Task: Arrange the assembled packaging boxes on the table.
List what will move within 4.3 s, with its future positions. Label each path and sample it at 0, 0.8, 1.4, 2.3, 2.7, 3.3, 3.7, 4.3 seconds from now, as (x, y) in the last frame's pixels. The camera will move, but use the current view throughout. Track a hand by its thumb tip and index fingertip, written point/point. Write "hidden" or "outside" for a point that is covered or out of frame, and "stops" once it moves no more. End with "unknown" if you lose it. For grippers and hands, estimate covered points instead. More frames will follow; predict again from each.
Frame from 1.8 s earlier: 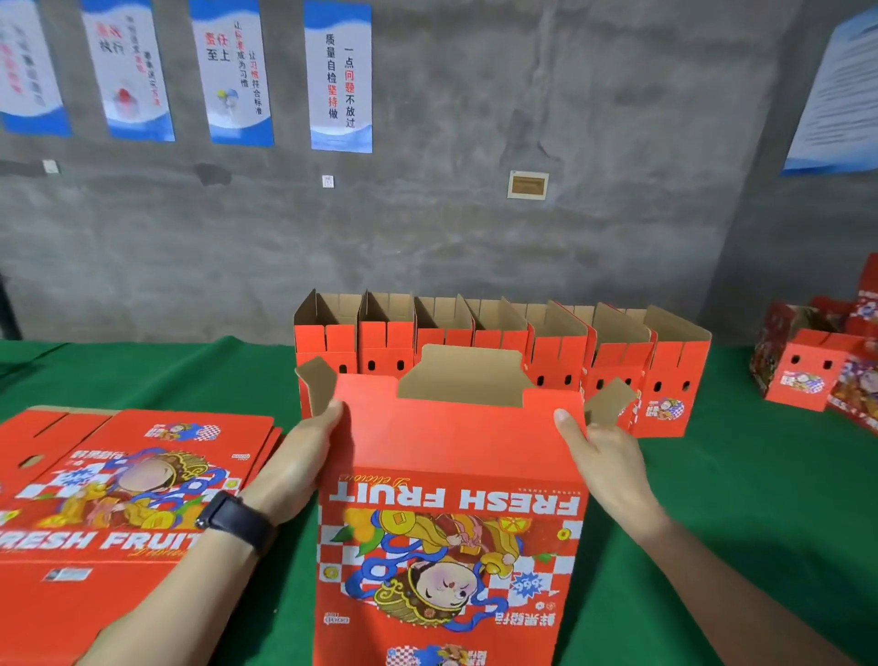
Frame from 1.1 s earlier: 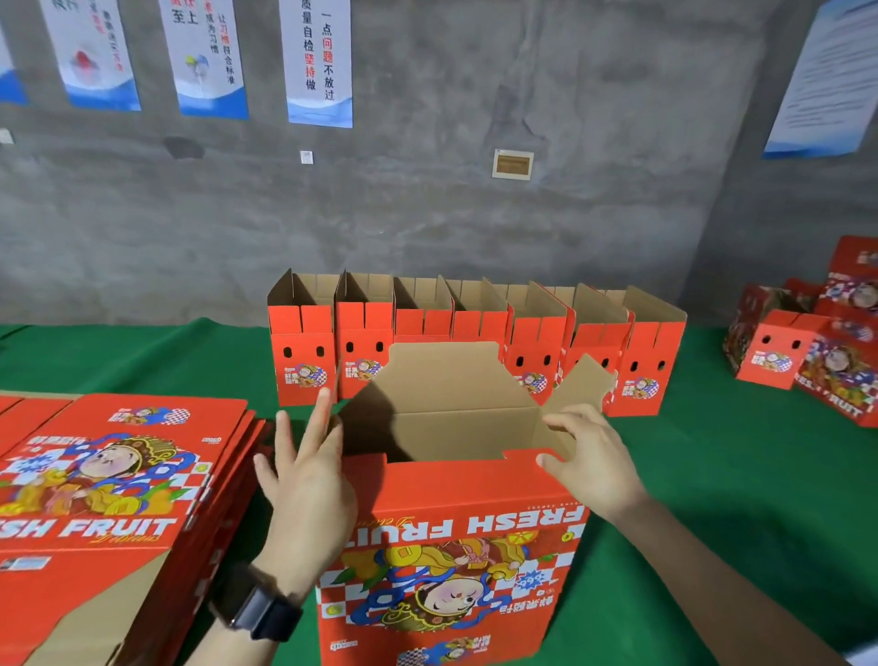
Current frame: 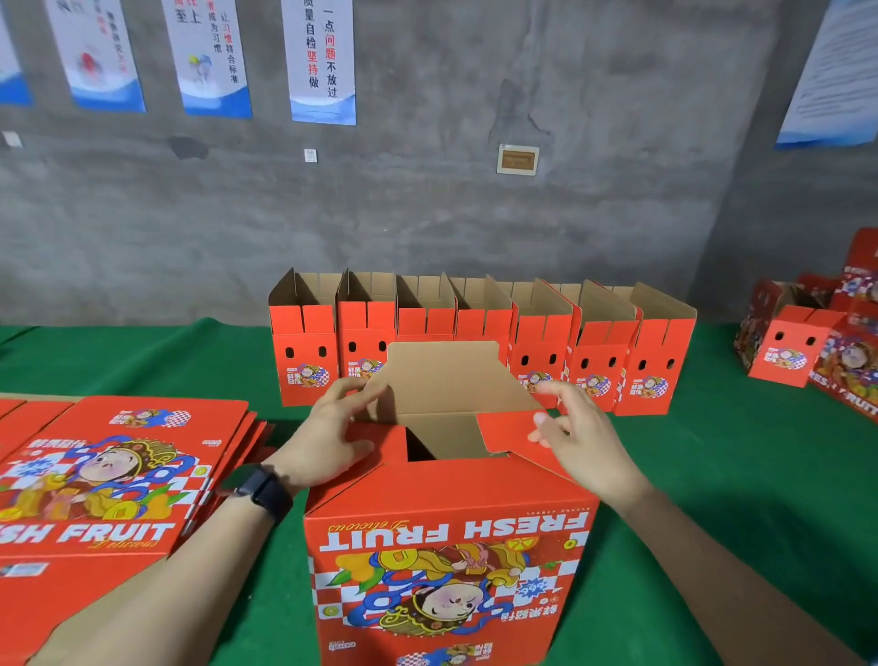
red Fresh Fruit cardboard box: (447, 536) (452, 549) (452, 552) (446, 549) (441, 461) (437, 425) (439, 459) (441, 470)
left hand: (366, 445)/(384, 384) (399, 442)/(381, 405) (400, 459)/(380, 421) (364, 422)/(346, 458) (351, 361)/(315, 397) (325, 461)/(346, 416) (379, 502)/(373, 503) (461, 409)/(396, 411)
right hand: (535, 412)/(528, 386) (505, 468)/(492, 402) (503, 472)/(492, 416) (525, 419)/(535, 435) (551, 354)/(531, 386) (514, 440)/(519, 443) (501, 495)/(524, 476) (484, 570)/(477, 539)

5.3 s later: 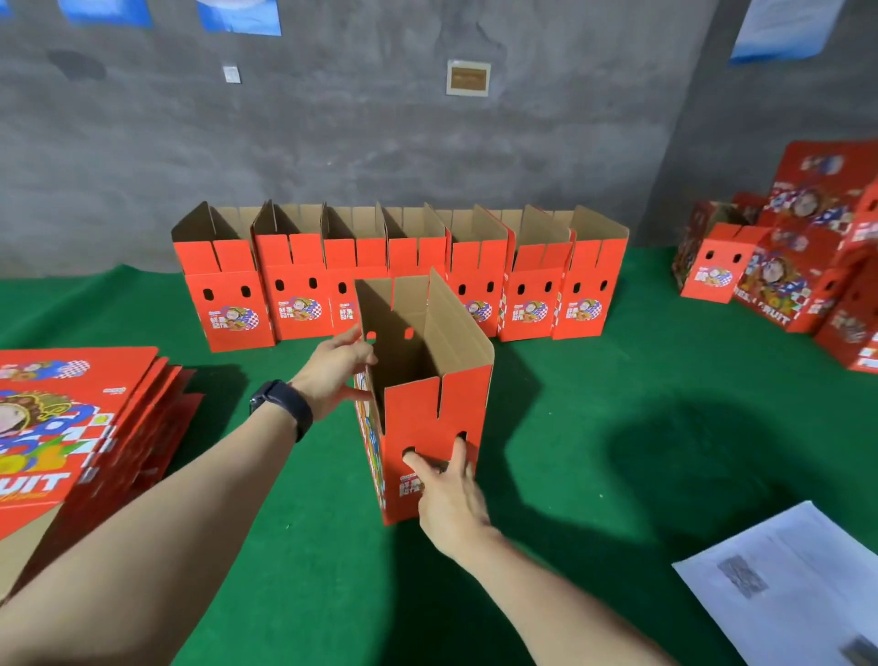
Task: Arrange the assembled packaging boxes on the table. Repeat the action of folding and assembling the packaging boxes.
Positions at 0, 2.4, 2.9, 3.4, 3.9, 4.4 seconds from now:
red Fresh Fruit cardboard box: (423, 395) hidden (626, 320) stops
red Fresh Fruit cardboard box: (48, 433) (48, 433) (48, 433) outside outside outside

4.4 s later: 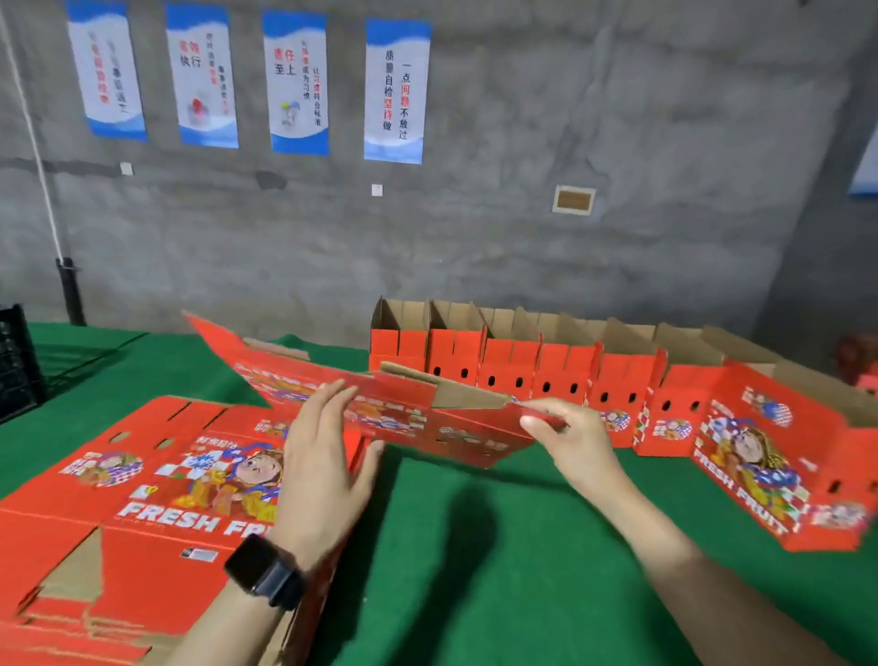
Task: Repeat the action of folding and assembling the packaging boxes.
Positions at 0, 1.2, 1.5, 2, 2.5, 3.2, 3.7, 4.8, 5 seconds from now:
red Fresh Fruit cardboard box: (377, 405) (558, 515) (563, 514) (557, 519) (558, 521) (563, 529) (559, 534) stops
left hand: (373, 447)/(353, 394) (572, 454)/(567, 439) (578, 450)/(569, 437) (582, 407)/(512, 420) (459, 415)/(468, 409) (447, 399)/(448, 385) (463, 452)/(427, 448) (499, 429)/(524, 411) (496, 435)/(526, 394)
right hand: (521, 418)/(512, 408) (637, 465)/(639, 432) (608, 477)/(599, 460) (611, 457)/(602, 451) (657, 437)/(661, 451) (654, 459)/(681, 416) (651, 472)/(682, 507) (633, 468)/(595, 438) (627, 475)/(623, 454)

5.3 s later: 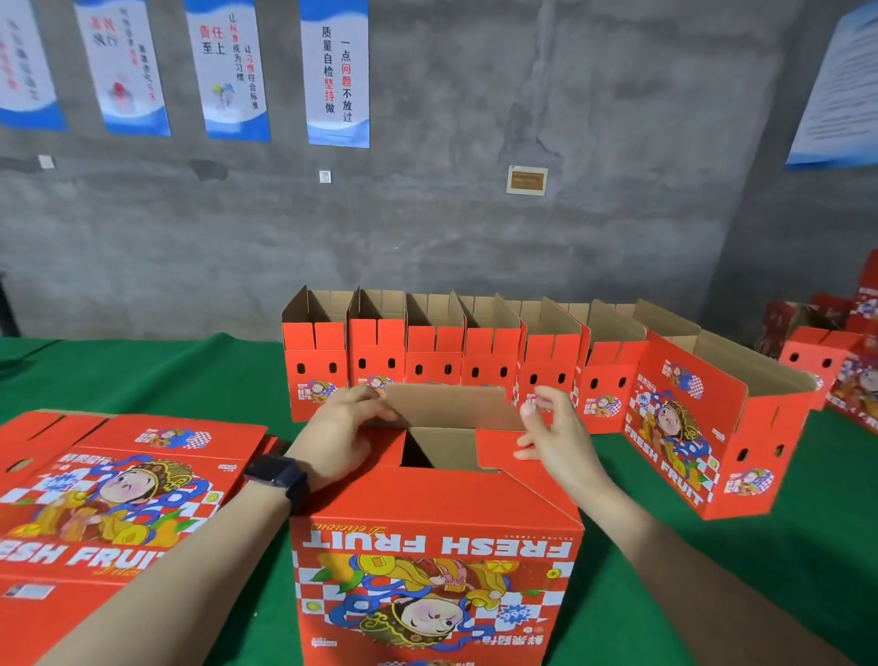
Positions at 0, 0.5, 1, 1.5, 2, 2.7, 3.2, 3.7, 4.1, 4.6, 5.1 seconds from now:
red Fresh Fruit cardboard box: (436, 542) (441, 556) (436, 553) (437, 552) (431, 547) (392, 471) (427, 439) (449, 483) (457, 480) (584, 459) (645, 467)
left hand: (361, 432)/(398, 418) (405, 449)/(379, 415) (404, 460)/(377, 422) (395, 424)/(380, 430) (361, 429)/(328, 468) (297, 415)/(303, 429) (354, 461)/(354, 456) (459, 441)/(427, 439) (433, 477)/(431, 444) (563, 467)/(554, 423) (666, 469)/(683, 442)
right hand: (526, 402)/(526, 386) (486, 457)/(484, 420) (482, 475)/(485, 423) (492, 435)/(486, 419) (542, 424)/(518, 474) (522, 455)/(519, 415) (482, 517)/(479, 464) (469, 637)/(430, 576) (500, 616)/(459, 550) (599, 599)/(581, 546) (681, 562)/(661, 507)

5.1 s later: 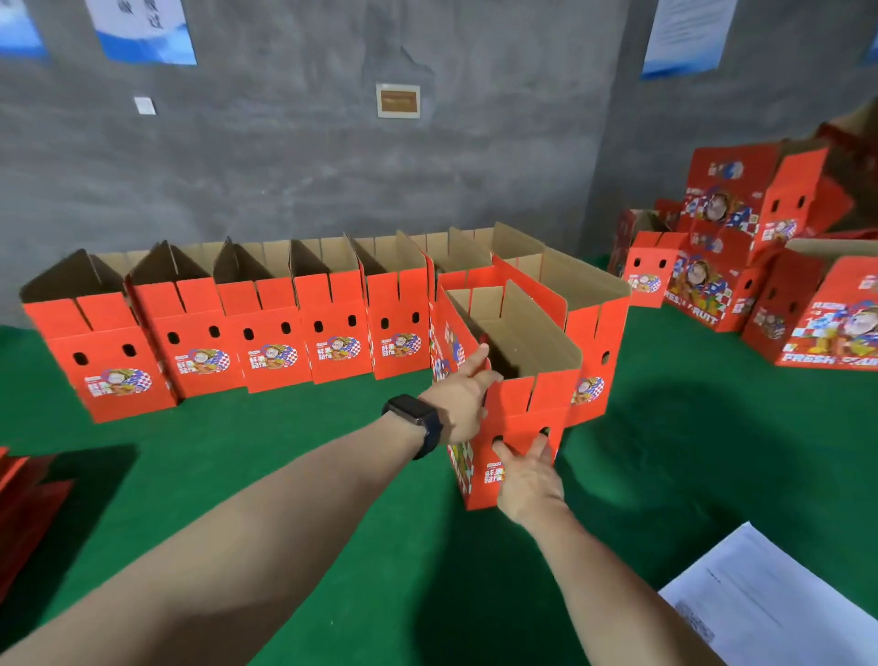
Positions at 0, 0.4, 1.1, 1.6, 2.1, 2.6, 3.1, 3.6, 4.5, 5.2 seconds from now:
red Fresh Fruit cardboard box: (505, 391) (491, 365) (512, 360) (516, 356) (525, 345) stops
red Fresh Fruit cardboard box: outside outside outside outside outside outside outside outside (64, 584) outside
left hand: (477, 404)/(497, 371) (470, 370)/(472, 344) (488, 360)/(491, 310) (489, 363)/(499, 321) (89, 543)/(101, 528) outside outside outside outside outside
right hand: (510, 487)/(494, 437) (487, 422)/(486, 399) (521, 396)/(508, 384) (502, 427)/(505, 401) (359, 385)/(355, 370) outside outside (46, 413)/(42, 431) (382, 387)/(420, 343) (234, 408)/(280, 451)

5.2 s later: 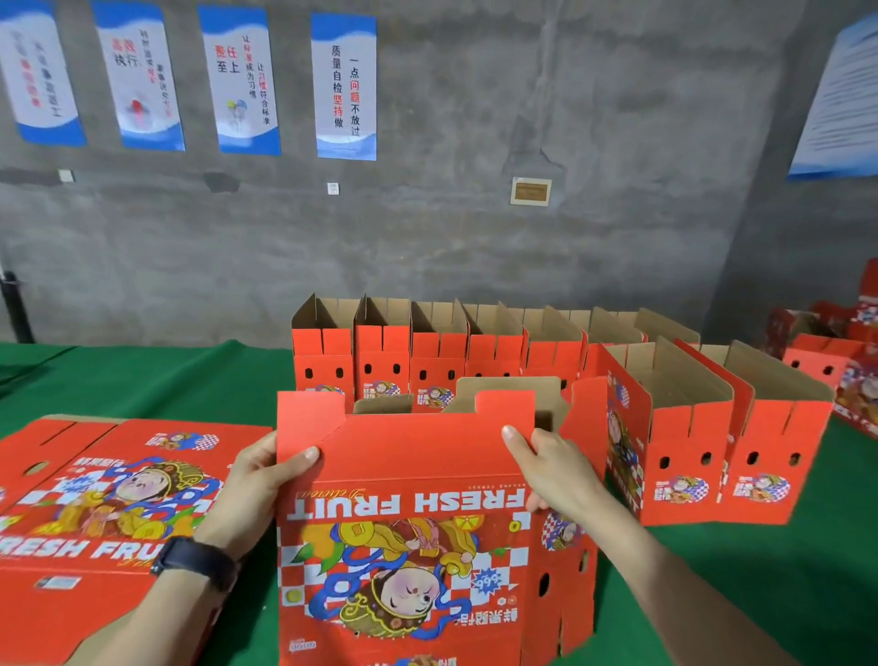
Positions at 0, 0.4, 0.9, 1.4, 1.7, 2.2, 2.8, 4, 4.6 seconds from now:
red Fresh Fruit cardboard box: (432, 536) (437, 538) (453, 537) (445, 565) (433, 559) (429, 548) (446, 556) stops
left hand: (315, 455)/(323, 438) (339, 442)/(357, 442) (337, 406)/(370, 470) (334, 473)/(331, 434) (323, 495)/(341, 408) (359, 444)/(369, 431) (384, 458)/(393, 394) (407, 466)/(378, 436) (405, 472)/(373, 431)
right hand: (505, 426)/(525, 467) (549, 411)/(566, 457) (578, 418)/(588, 470) (549, 463)/(572, 494) (532, 479)/(534, 396) (545, 473)/(522, 419) (522, 439)/(523, 448) (505, 457)/(524, 428) (499, 462)/(526, 429)

